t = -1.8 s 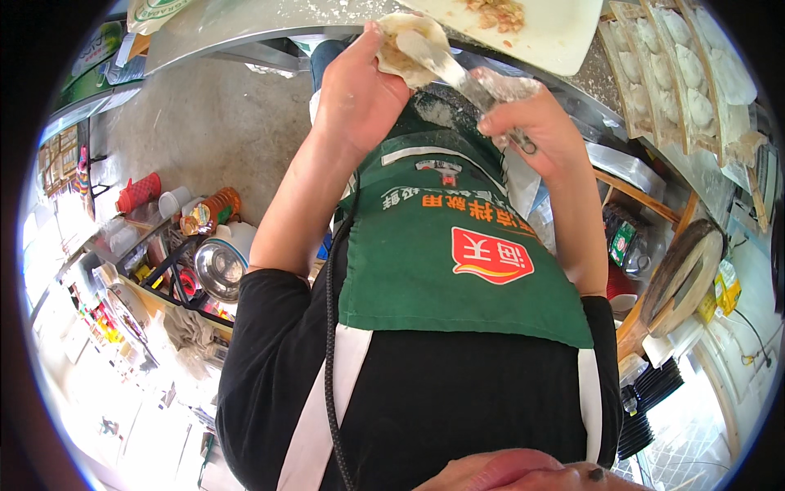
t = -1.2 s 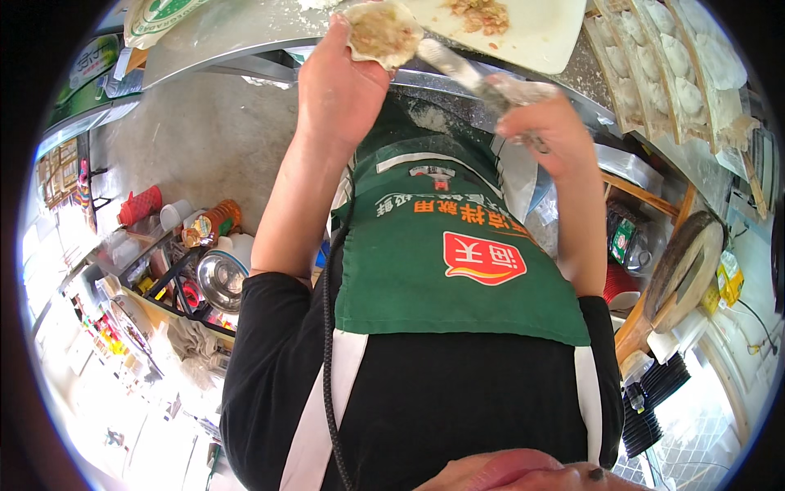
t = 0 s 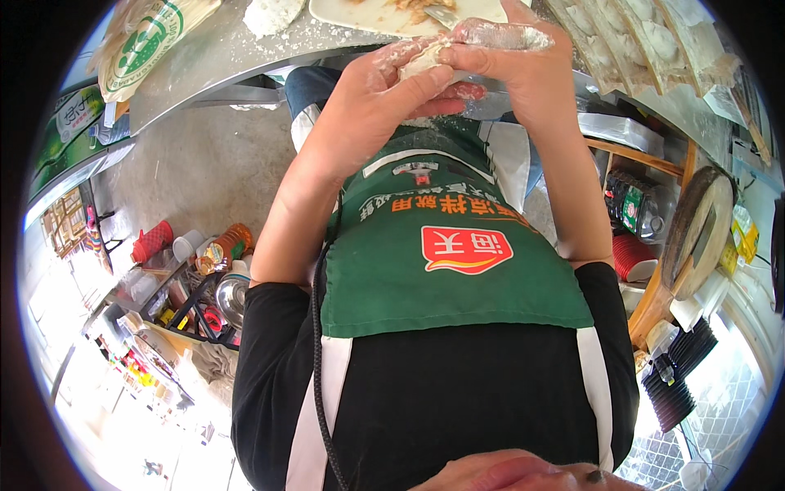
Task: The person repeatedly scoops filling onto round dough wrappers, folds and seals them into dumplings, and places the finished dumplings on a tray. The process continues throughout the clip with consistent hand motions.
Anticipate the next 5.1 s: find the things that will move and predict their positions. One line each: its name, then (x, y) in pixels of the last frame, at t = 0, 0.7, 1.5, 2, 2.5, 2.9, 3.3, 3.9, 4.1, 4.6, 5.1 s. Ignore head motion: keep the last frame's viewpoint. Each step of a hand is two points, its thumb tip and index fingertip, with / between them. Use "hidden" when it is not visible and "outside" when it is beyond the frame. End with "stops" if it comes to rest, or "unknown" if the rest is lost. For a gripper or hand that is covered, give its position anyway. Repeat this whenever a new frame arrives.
dumpling dough wrapper: (426, 59) (453, 73) (448, 67) (437, 76) (470, 44) (480, 28) (500, 37) (482, 47) (486, 51) (490, 50) (517, 26)
left hand: (443, 67)/(458, 42) (448, 37)/(479, 41) (434, 46)/(464, 37) (412, 43)/(452, 38) (441, 10)/(481, 28) outside/(485, 17) outside/(494, 5) outside/(505, 23) outside/(505, 27) outside/(522, 5) outside/(545, 0)
right hand: (444, 48)/(461, 15) (463, 49)/(464, 21) (478, 69)/(482, 39) (456, 64)/(459, 19) (484, 20)/(464, 9) (498, 8)/outside (502, 10)/outside (498, 6)/(452, 21) (494, 13)/(455, 28) (516, 16)/(459, 23) (542, 57)/(555, 33)

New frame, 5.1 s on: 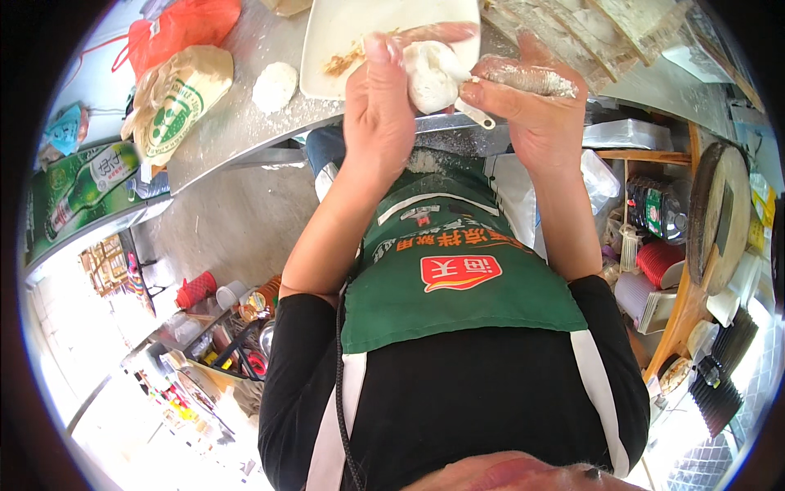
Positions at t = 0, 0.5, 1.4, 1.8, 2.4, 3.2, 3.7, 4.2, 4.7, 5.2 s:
metal filling spatula: (469, 109) (469, 109) (469, 109) (469, 109) (423, 85) (422, 75) (421, 65) (405, 66) (438, 87) (409, 97)
dumpling dough wrapper: (432, 76) outside hidden hidden hidden hidden hidden hidden hidden hidden
dumpling dough wrapper: hidden hidden hidden hidden hidden (289, 104) (365, 135) (364, 134) (365, 123) (375, 120)
left hand: (387, 40)/(454, 41) outside unknown
right hand: (473, 91)/(480, 65) (578, 67)/(573, 57) (588, 89)/(587, 80) (584, 89)/(582, 79) (450, 107)/(446, 79) (466, 85)/(461, 79) (464, 62)/(468, 38) (453, 58)/(453, 40) (475, 100)/(479, 91) (449, 115)/(445, 103)

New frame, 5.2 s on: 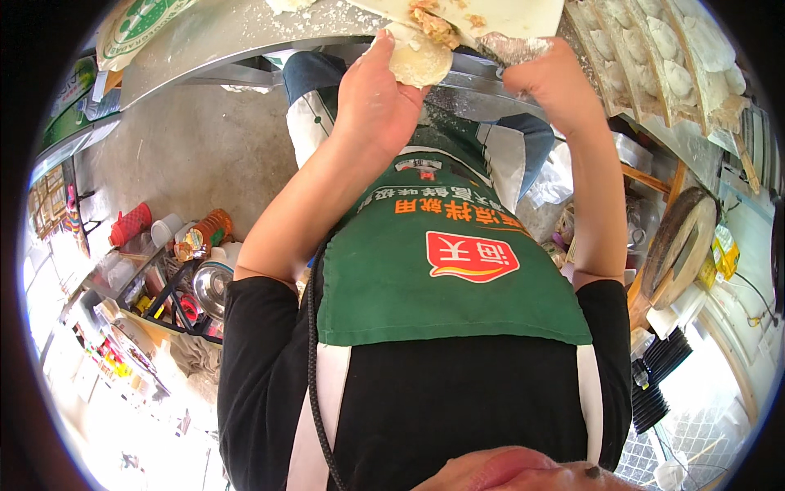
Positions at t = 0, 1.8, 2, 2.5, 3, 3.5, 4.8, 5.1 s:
metal filling spatula: (476, 47) (437, 91) (446, 100) (452, 95) (507, 42) (509, 24) stops
dumpling dough wrapper: (415, 55) (395, 65) (383, 62) (394, 65) (399, 35) (450, 65) (488, 88) (470, 67)
left hand: (382, 33)/(407, 24) (355, 41)/(399, 35) (349, 42)/(390, 36) (359, 42)/(399, 37) (347, 7)/outside (425, 32)/(468, 33) (491, 55)/(510, 56) (435, 35)/(478, 52)
right hand: (505, 81)/(502, 68) (465, 116)/(436, 93) (482, 128)/(456, 104) (477, 130)/(458, 103) (537, 77)/(526, 45) (495, 84)/(505, 52) (503, 70)/(500, 50) (510, 62)/(497, 46)

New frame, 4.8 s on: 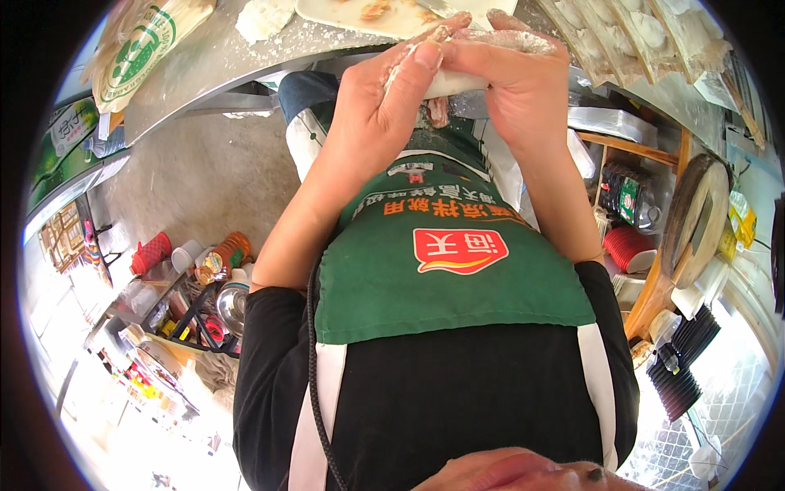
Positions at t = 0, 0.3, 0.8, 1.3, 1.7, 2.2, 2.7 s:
dumpling dough wrapper: (444, 76) (426, 60) (434, 71) (426, 55) (431, 71) (442, 80) (446, 79)
left hand: (428, 42)/(461, 41) (382, 37)/(432, 45) (431, 47)/(461, 29) (399, 34)/(447, 56) (406, 32)/(454, 41) (418, 33)/(461, 46) (425, 36)/(460, 50)
right hand: (458, 56)/(453, 38) (463, 47)/(452, 35) (457, 66)/(460, 44) (450, 53)/(438, 41) (439, 35)/(416, 38) (459, 38)/(425, 64) (464, 34)/(427, 57)

